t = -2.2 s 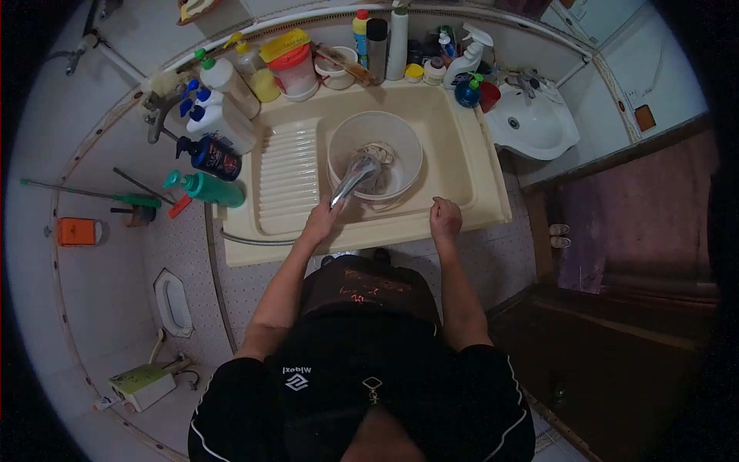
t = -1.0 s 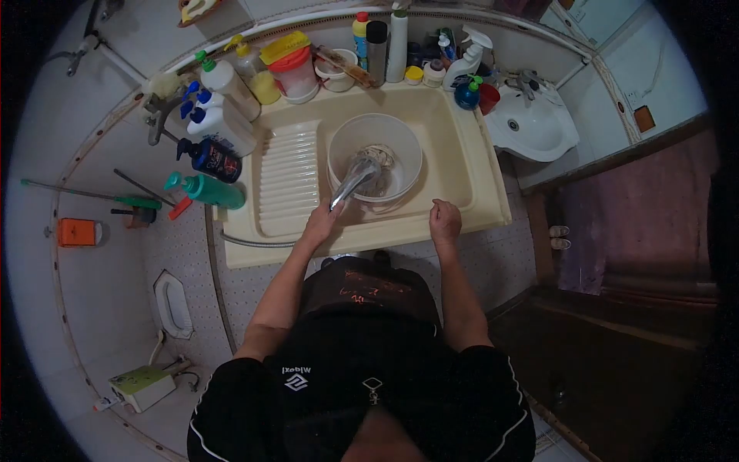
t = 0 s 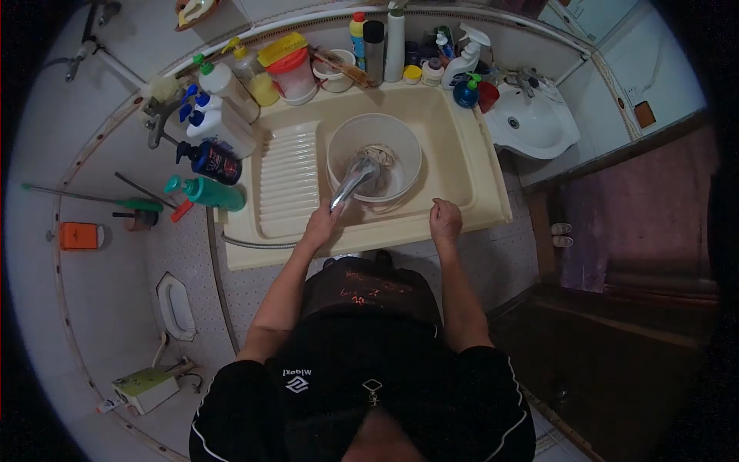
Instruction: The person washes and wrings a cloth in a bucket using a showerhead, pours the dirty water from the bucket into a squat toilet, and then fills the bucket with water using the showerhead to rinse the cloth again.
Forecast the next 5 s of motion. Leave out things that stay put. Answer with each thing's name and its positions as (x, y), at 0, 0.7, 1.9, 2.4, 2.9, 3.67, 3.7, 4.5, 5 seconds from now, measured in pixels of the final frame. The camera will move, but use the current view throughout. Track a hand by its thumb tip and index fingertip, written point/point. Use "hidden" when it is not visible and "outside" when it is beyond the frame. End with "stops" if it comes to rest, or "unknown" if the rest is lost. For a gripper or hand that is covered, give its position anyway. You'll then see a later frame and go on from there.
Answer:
left hand: (342, 203)/(332, 207) (340, 200)/(330, 211) (344, 199)/(340, 192) stops

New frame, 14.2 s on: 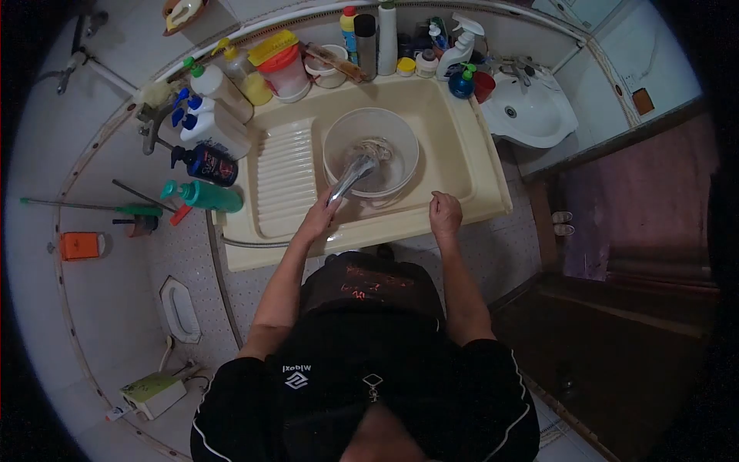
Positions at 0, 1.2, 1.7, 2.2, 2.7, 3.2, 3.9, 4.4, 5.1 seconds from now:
left hand: (340, 198)/(336, 188) (339, 199)/(337, 188) (339, 198)/(337, 188) (338, 199)/(333, 210) stops

